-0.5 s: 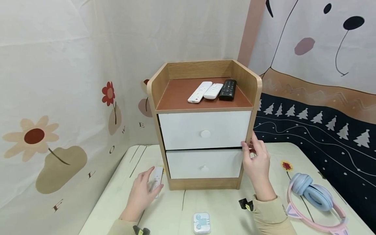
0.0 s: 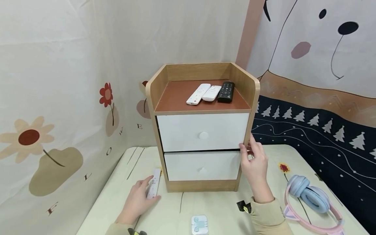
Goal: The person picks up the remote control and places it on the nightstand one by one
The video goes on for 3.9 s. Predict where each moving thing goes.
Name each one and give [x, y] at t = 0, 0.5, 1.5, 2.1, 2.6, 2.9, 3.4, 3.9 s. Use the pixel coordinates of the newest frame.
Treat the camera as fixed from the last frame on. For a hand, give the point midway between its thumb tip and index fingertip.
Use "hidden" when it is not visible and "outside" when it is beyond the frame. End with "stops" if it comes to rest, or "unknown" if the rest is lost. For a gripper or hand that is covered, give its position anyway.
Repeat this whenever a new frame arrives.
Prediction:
white remote control: [154, 183] [153, 183] [153, 177] [143, 146] [134, 115] [130, 101] [150, 86] [173, 84]
left hand: [151, 186] [146, 189] [146, 184] [137, 157] [128, 128] [123, 115] [141, 101] [164, 98]

